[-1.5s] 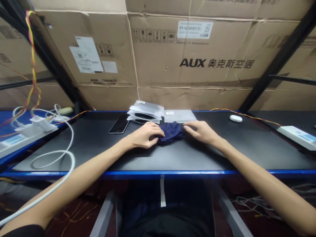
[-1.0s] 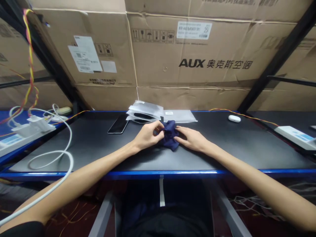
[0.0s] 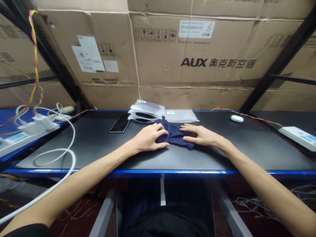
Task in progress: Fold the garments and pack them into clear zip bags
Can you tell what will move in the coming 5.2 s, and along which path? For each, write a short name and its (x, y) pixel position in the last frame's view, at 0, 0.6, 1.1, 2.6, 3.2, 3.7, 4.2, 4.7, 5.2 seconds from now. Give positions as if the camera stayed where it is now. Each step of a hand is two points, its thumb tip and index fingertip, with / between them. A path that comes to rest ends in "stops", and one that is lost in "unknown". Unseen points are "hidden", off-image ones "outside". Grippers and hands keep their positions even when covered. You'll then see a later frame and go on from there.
navy blue garment: (175, 135) (168, 135) (167, 136) (168, 143) (166, 146) (167, 148) (168, 151) (165, 150) (165, 150)
left hand: (168, 145)/(168, 136) (138, 129)/(140, 129) (147, 125)/(150, 124) (153, 132)/(159, 128) (154, 123)/(156, 123) (162, 135)/(164, 127) (164, 143)/(168, 130) (157, 118)/(160, 114) (149, 109)/(154, 104)
right hand: (184, 139)/(179, 130) (191, 142)/(184, 133) (191, 138)/(186, 133) (196, 137)/(191, 132) (191, 124)/(191, 125) (185, 125)/(183, 124) (179, 144)/(173, 130) unknown

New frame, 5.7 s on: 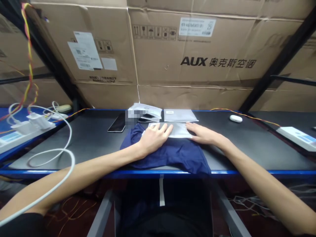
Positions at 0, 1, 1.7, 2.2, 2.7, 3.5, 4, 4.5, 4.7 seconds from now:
black garment: hidden hidden hidden hidden hidden (167, 135) (167, 135) (169, 145) (169, 149)
clear zip bag with small label: (172, 130) (170, 131) (171, 129) (167, 128) (165, 128) (167, 127) stops
left hand: (163, 133)/(172, 126) (148, 136)/(151, 137) (149, 136)/(149, 136) (147, 133)/(149, 135) (139, 127)/(143, 131) (162, 138)/(169, 130) (163, 137)/(167, 132) (161, 147)/(169, 147) (155, 153)/(172, 151)
right hand: (185, 138)/(179, 128) (191, 126)/(187, 125) (153, 140)/(153, 140) (173, 139)/(171, 139) (187, 139)/(187, 140) (185, 140)/(184, 141) (184, 143)/(184, 145) (189, 138)/(191, 142) (187, 138)/(182, 134)

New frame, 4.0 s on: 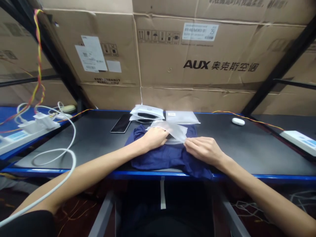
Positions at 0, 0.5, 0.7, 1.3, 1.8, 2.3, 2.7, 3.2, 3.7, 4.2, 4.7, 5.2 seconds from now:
black garment: (169, 136) (172, 147) (171, 151) (170, 151) (169, 151) (171, 139) (172, 139) (171, 138) (192, 138) (188, 139) (179, 135) (172, 137)
clear zip bag with small label: (170, 130) (172, 129) (171, 129) (184, 123) (178, 116) stops
left hand: (165, 138)/(169, 134) (163, 149)/(171, 149) (157, 155)/(174, 153) (154, 155)/(171, 155) (153, 157)/(174, 150) (161, 143)/(171, 136) (163, 147)/(172, 135) (157, 136)/(169, 135) (183, 137)/(186, 130) (184, 141)/(183, 136) (174, 130)/(168, 130) (153, 136)/(156, 127)
right hand: (186, 145)/(186, 147) (191, 140)/(193, 144) (189, 140)/(185, 136) (203, 132)/(194, 130) (191, 121)/(188, 120) (190, 137)/(184, 131) (192, 143)/(185, 135) (195, 145)/(188, 137) (199, 143)/(190, 136) (195, 140)/(189, 136) (195, 143)/(188, 136) (195, 144)/(188, 137)

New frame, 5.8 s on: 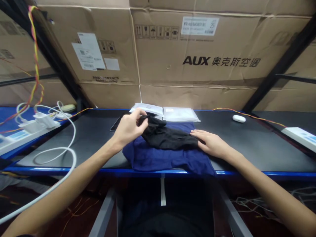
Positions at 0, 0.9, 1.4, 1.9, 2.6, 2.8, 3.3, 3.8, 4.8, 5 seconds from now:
black garment: (168, 135) (167, 137) (168, 139) (166, 147) (166, 143) (167, 143) (168, 146) (166, 147) (163, 152) (163, 152)
left hand: (148, 120)/(147, 117) (147, 133)/(149, 131) (144, 140)/(144, 140) (151, 142)/(151, 144) (158, 119)/(160, 119) (157, 122)/(159, 121) (164, 139)/(167, 128) (164, 145)/(167, 130) (144, 112)/(151, 108) (146, 109)/(151, 104)
right hand: (197, 141)/(189, 135) (195, 140)/(189, 141) (203, 145)/(198, 145) (200, 146)/(199, 149) (196, 119)/(196, 124) (190, 120)/(192, 122) (180, 133)/(177, 127) (177, 144)/(173, 130) (178, 144)/(174, 131) (179, 142)/(174, 131)

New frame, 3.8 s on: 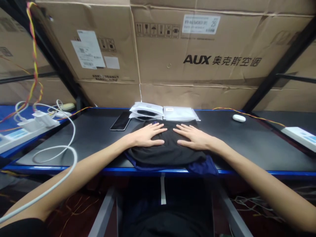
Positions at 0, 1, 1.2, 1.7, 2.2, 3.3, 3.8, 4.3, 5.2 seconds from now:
black garment: (167, 146) (164, 152) stops
clear zip bag with printed logo: (148, 109) (152, 108) (155, 106) (172, 126) (170, 127) (169, 125) (168, 124) (167, 125) (171, 123)
left hand: (164, 144)/(167, 130) (144, 111)/(151, 108) (147, 109)/(151, 103) (159, 135)/(171, 130) (149, 134)/(153, 134) (148, 133)/(150, 134) (146, 129)/(149, 130) (161, 138)/(167, 136) (168, 133)/(178, 128)
right hand: (178, 144)/(173, 130) (178, 143)/(174, 130) (179, 142)/(175, 130) (189, 134)/(183, 129) (190, 133)/(182, 130) (166, 135)/(164, 135) (189, 134)/(188, 136) (187, 134)/(185, 135) (190, 134)/(187, 134)

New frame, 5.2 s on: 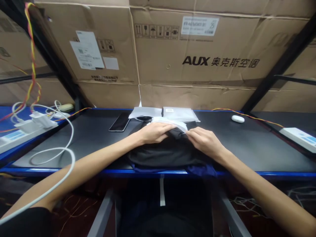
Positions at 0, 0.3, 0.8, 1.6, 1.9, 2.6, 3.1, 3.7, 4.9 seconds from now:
black garment: (175, 134) (172, 138) (171, 146) (168, 148) (165, 150) (181, 138) (179, 139) (191, 132) (174, 133)
clear zip bag with printed logo: (170, 124) (170, 124) (171, 125) (180, 115) stops
left hand: (167, 134)/(177, 129) (161, 137)/(175, 136) (160, 146)/(171, 147) (153, 154)/(171, 155) (150, 154)/(173, 149) (172, 141)/(180, 132) (158, 141)/(179, 138) (184, 137)/(183, 131) (155, 134)/(155, 131)
right hand: (188, 134)/(186, 135) (189, 134)/(190, 138) (190, 134)/(192, 138) (194, 121)/(187, 120) (190, 118)/(185, 117) (194, 132)/(188, 129) (195, 135)/(189, 132) (199, 133)/(194, 135) (195, 139)/(193, 131)

